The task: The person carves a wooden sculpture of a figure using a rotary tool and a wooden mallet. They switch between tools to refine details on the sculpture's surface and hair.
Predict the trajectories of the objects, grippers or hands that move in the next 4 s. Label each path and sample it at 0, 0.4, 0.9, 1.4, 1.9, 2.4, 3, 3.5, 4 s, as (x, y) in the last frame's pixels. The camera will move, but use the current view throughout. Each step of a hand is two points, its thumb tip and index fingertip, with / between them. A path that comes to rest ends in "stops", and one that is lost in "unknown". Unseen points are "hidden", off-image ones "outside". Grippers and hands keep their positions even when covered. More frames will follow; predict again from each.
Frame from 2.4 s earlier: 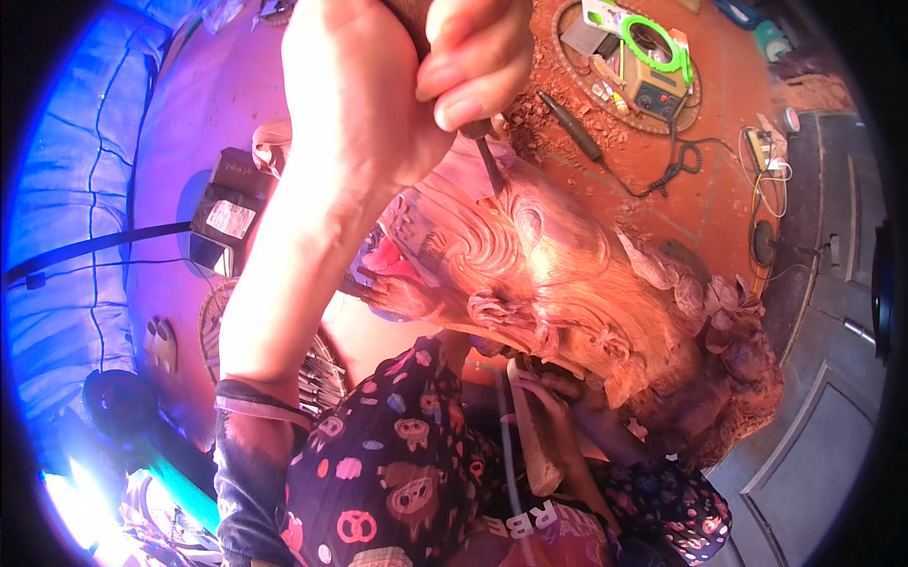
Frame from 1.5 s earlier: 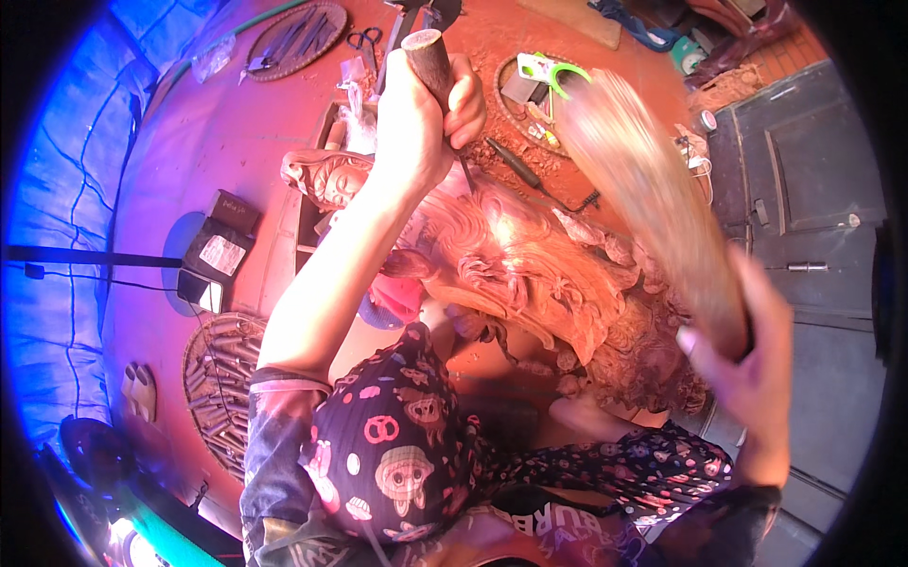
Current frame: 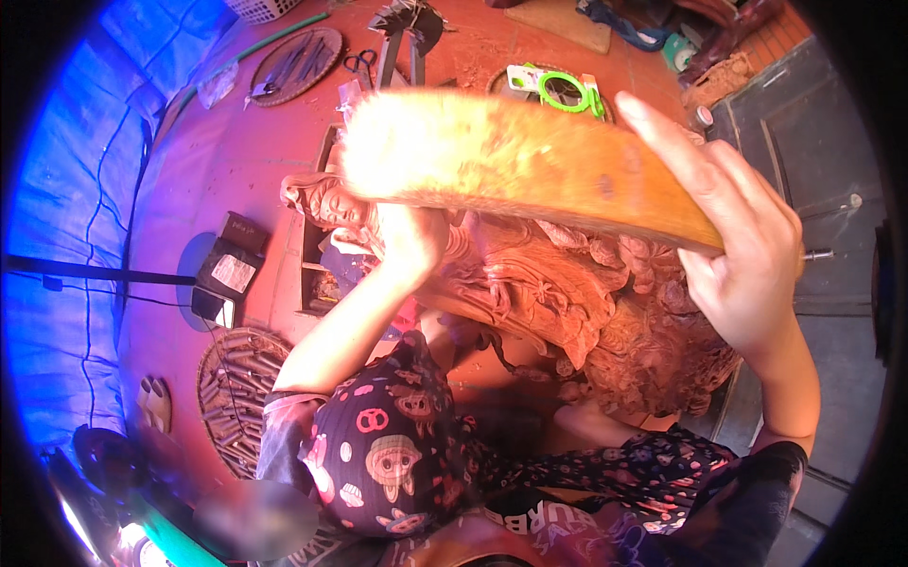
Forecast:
flat wooden mallet: (532, 167) (535, 201) (747, 124) (745, 145) (739, 148) (751, 147) (799, 174) (770, 142) (791, 157)
wide-blade chisel with wooden handle: hidden hidden (547, 236) (526, 211) (522, 215) (517, 210) (496, 190) (499, 186) (535, 208)
left hand: (411, 166)/(451, 171) (450, 221)/(448, 205) (687, 279)/(653, 235) (640, 229)/(603, 234) (634, 253)/(592, 246) (624, 230)/(586, 237) (564, 116)/(562, 170) (552, 98)/(567, 147) (631, 135)/(604, 174)
right hand: (699, 224)/(640, 122) (704, 234)/(646, 149) (715, 197)/(729, 166) (696, 221)/(718, 195) (686, 228)/(706, 204) (704, 244)/(721, 209) (725, 210)/(772, 154) (729, 211)/(740, 199) (724, 230)/(745, 200)

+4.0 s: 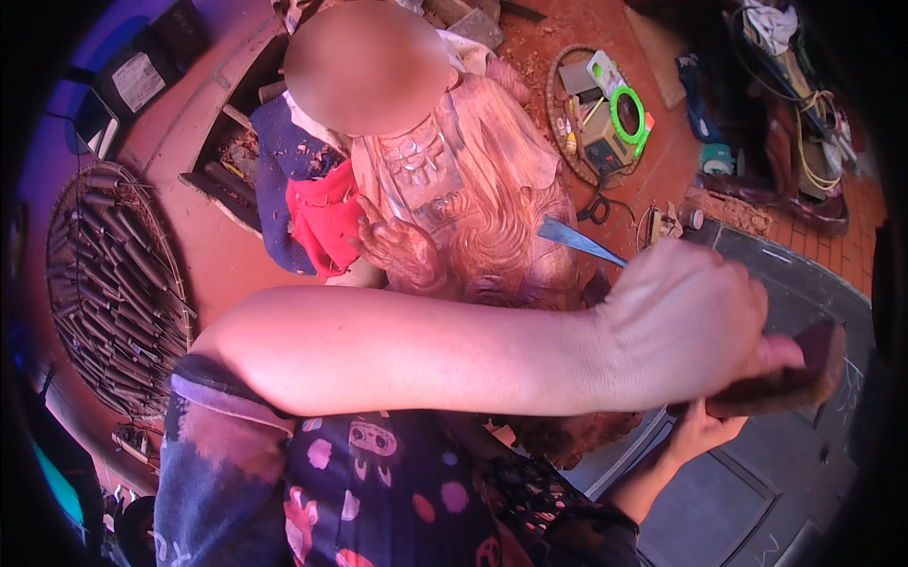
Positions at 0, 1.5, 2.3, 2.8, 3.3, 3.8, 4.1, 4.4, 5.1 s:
flat wooden mallet: (787, 386) (753, 430) (710, 386) (703, 404) (718, 377) (707, 401) (707, 393) (695, 395) (677, 381)
wide-blade chisel with wooden handle: (613, 259) (590, 248) (490, 349) (476, 333) (48, 371) (80, 424) (80, 424) (80, 424) hidden
left hand: (783, 351)/(717, 316) (742, 387)/(683, 346) (530, 458)/(530, 449) (530, 455)/(523, 446) (75, 253)/(74, 268) (144, 227)/(125, 239) (96, 293)/(100, 306) (103, 402)/(104, 405) (116, 337)/(117, 348)
right hand: (705, 375)/(735, 370) (701, 390)/(727, 392) (691, 354)/(714, 355) (684, 368)/(717, 370) (692, 392)/(730, 383) (693, 420)/(729, 406) (690, 415)/(725, 404) (682, 414)/(726, 404) (671, 423)/(721, 402)

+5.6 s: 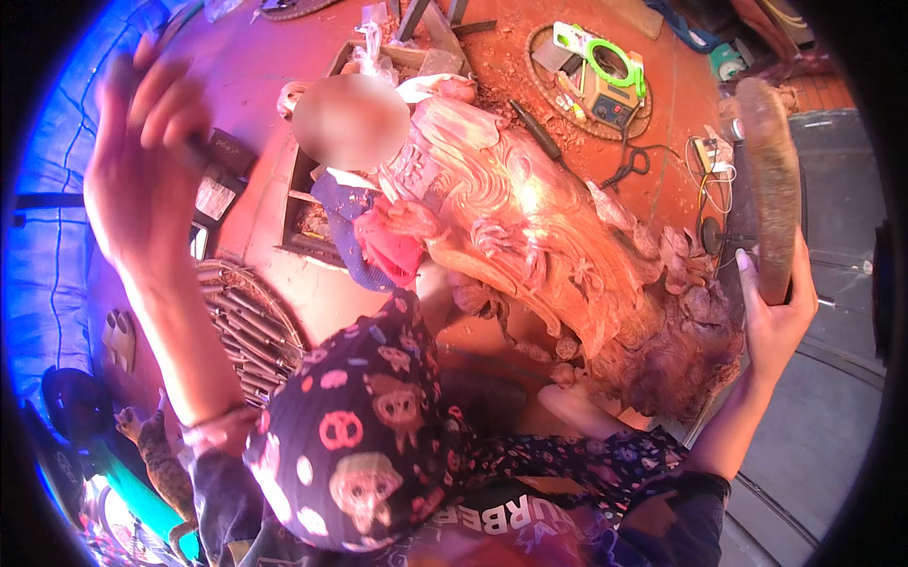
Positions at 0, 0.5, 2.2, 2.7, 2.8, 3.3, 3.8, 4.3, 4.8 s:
flat wooden mallet: (770, 191) (756, 144) hidden hidden hidden (767, 40) (780, 50) (776, 46) (741, 27)
narrow gouge with wooden handle: (191, 145) (493, 72) (505, 76) (507, 79) (507, 78) (504, 82) (503, 90) (501, 96) (486, 96)
left hand: (114, 88)/(141, 64) outside outside outside outside outside outside/(509, 6) outside/(509, 24) outside/(477, 19)
right hand: (751, 253)/(781, 206) (720, 224)/(741, 203) unknown

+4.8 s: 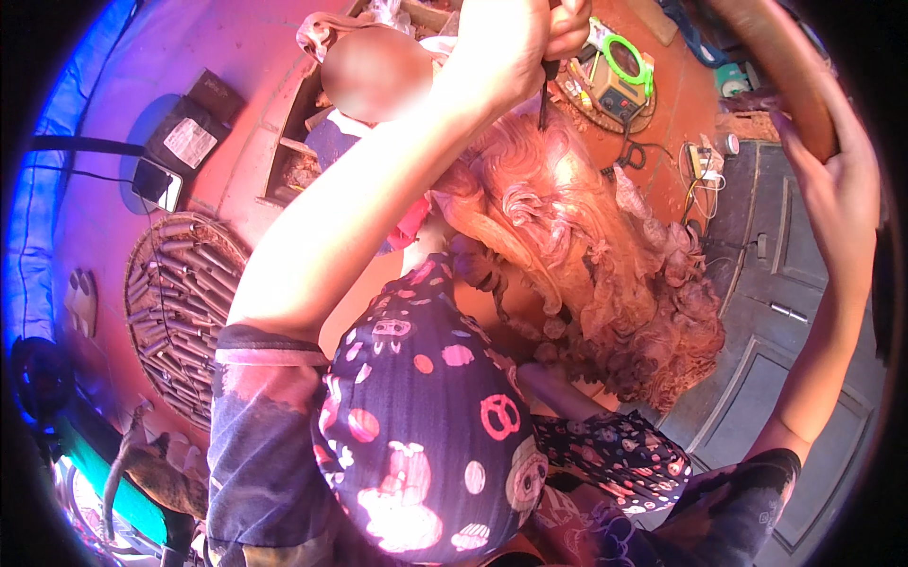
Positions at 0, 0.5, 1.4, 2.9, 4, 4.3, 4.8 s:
flat wooden mallet: (787, 71) (749, 49) (712, 6) (768, 100) (778, 89) (780, 82) (782, 70)
narrow gouge with wooden handle: (550, 62) (531, 57) (499, 51) (505, 50) (518, 62) (524, 55) (530, 61)
left hand: outside outside/(528, 3) outside/(477, 6) outside outside outside outside
right hand: (791, 116)/(793, 57) (783, 102)/(769, 13) unknown

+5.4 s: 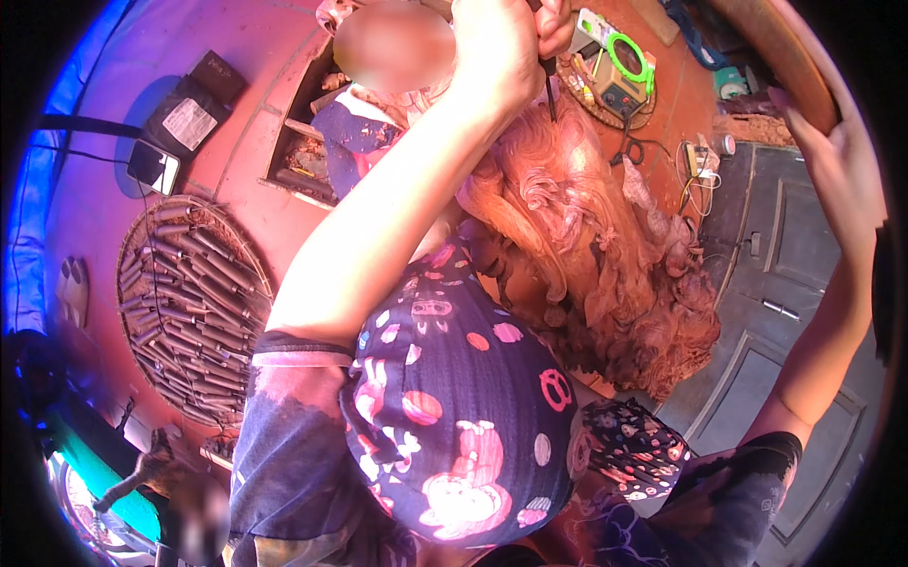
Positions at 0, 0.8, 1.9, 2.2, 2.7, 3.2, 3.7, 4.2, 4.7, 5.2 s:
flat wooden mallet: (790, 64) (802, 125) hidden hidden hidden hidden hidden hidden hidden hidden
narrow gouge with wooden handle: (546, 57) outside (180, 310) hidden hidden hidden hidden hidden hidden hidden
dark corded rotary tool handpiece: hidden hidden (547, 104) (547, 104) (547, 104) (543, 107) (615, 52) outside (530, 2) (538, 14)
left hand: outside outside/(214, 8) (183, 311)/(170, 316) (187, 150)/(174, 143) outside (414, 5)/(395, 4) outside outside outside outside
right hand: (786, 90)/(776, 30) (790, 217)/(809, 168) (449, 341)/(451, 347) (497, 362)/(496, 368) (746, 264)/(745, 272) (545, 124)/(565, 118) (614, 74)/(603, 73) (543, 23)/outside (521, 51)/(491, 27) outside

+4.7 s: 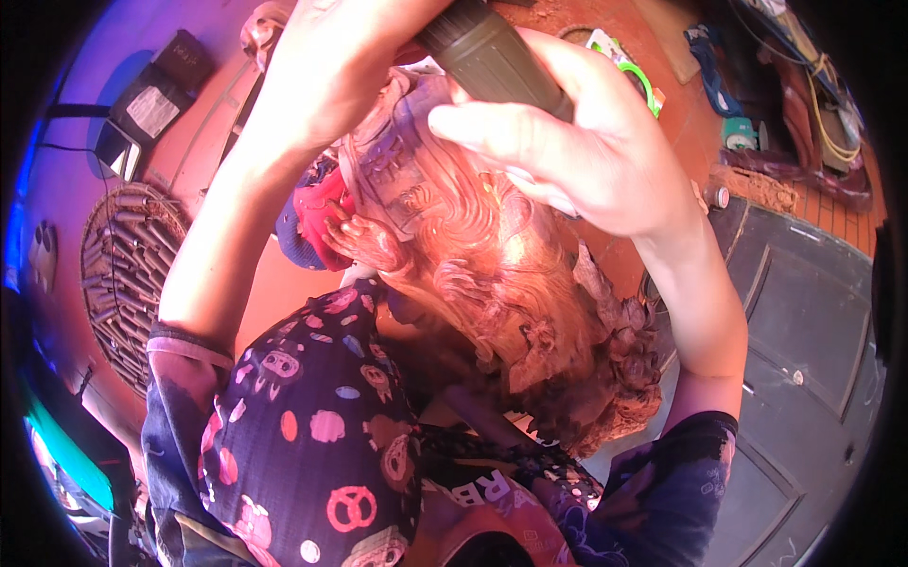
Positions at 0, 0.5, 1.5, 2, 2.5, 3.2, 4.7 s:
dark corded rotary tool handpiece: (475, 45) (490, 63) (485, 37) (428, 26) (428, 27) (435, 29) (405, 14)
left hand: outside outside/(516, 10) (537, 44)/(467, 68) (486, 16)/(475, 52) (485, 23)/(476, 48) (465, 7)/(478, 43) (432, 22)/outside
right hand: (444, 126)/(420, 77) outside unknown

